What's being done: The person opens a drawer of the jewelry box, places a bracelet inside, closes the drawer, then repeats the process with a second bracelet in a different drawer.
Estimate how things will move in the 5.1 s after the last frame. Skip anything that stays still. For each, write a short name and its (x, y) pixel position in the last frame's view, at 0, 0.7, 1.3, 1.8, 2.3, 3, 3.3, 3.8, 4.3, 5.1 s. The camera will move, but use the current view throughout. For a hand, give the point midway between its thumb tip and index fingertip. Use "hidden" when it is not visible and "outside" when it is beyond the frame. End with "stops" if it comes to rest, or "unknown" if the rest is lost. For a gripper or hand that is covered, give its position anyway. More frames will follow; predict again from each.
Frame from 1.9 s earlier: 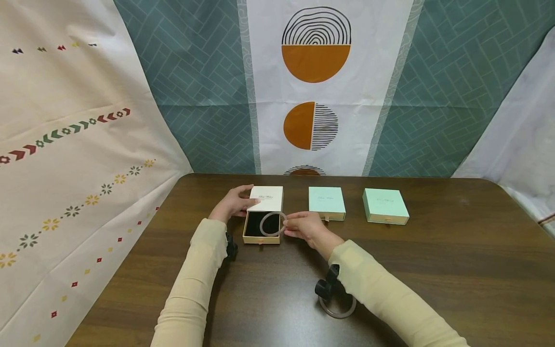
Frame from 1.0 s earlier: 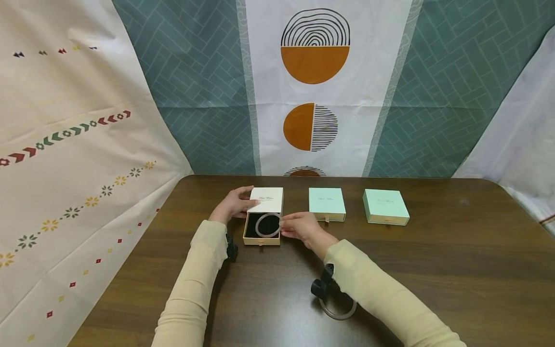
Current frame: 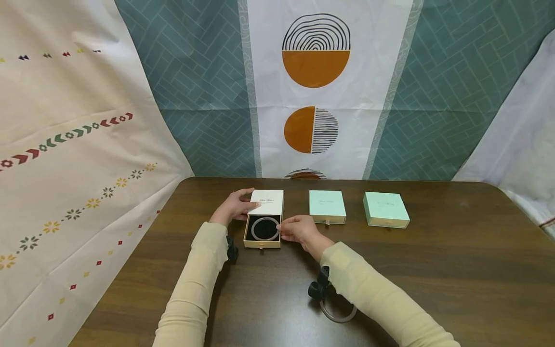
right hand: (276, 227) (279, 226) (275, 238) (266, 252) (258, 258) (257, 250) (257, 248) (257, 250) (257, 249) (255, 244)

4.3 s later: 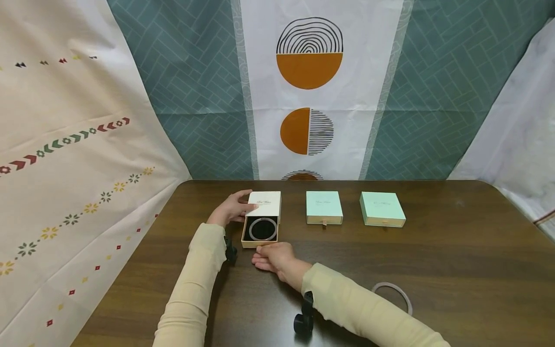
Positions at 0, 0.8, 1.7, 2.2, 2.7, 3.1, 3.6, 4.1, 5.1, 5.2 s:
grey bangle bracelet: (263, 229) (262, 225) (263, 223) (263, 221) (263, 220) (263, 219) (264, 218) (264, 218) hidden hidden
white jewelry box drawer: (260, 231) (260, 229) (260, 228) (260, 227) (261, 226) (261, 225) (262, 223) stops
right hand: (254, 251) (252, 246) (252, 244) (253, 241) (253, 240) (254, 239) (255, 235) (255, 232) (256, 227) (256, 226)

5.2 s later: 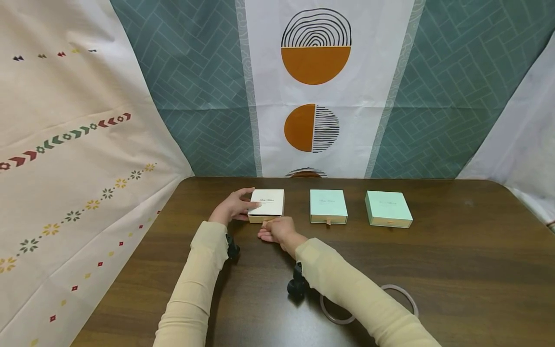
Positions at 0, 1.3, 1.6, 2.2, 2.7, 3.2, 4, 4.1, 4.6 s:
left hand: (253, 196) (254, 196) (254, 197) (254, 197) (256, 192) (254, 189) (263, 180) (266, 180) (279, 177)
right hand: (259, 225) (259, 223) (260, 224) (261, 225) (265, 224) (276, 220) (293, 210) (295, 210) (310, 205)

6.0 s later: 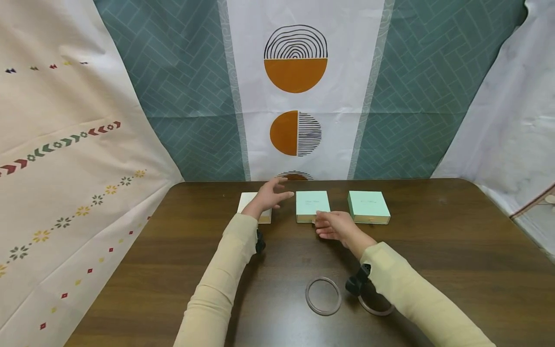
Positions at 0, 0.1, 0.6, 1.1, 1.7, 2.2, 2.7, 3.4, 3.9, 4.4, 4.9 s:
left hand: (287, 186) (289, 186) (293, 190) (298, 195) (298, 197) stops
right hand: (314, 216) (315, 218) (314, 221) (313, 223) (311, 222) (309, 220) (309, 221) (310, 224) (310, 226) (311, 229) (311, 231)

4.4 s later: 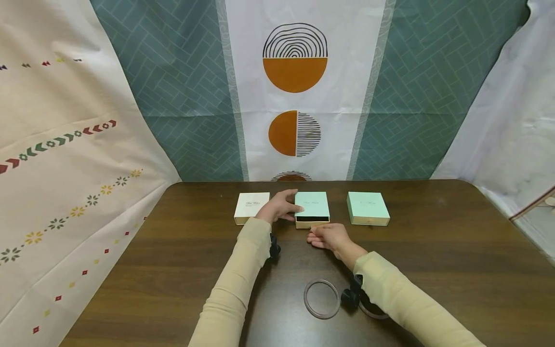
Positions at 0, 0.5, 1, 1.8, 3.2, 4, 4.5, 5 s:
right hand: (310, 230) (310, 232) (310, 235) (310, 241) (311, 249) (310, 253) (311, 254) (310, 258)

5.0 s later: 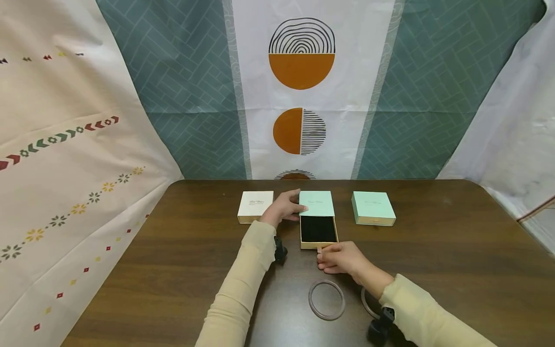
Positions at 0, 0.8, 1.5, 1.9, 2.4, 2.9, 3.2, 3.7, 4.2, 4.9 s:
right hand: (316, 258) (322, 273) (326, 288) (326, 288) (327, 286) (329, 288) (330, 287) (330, 287) stops

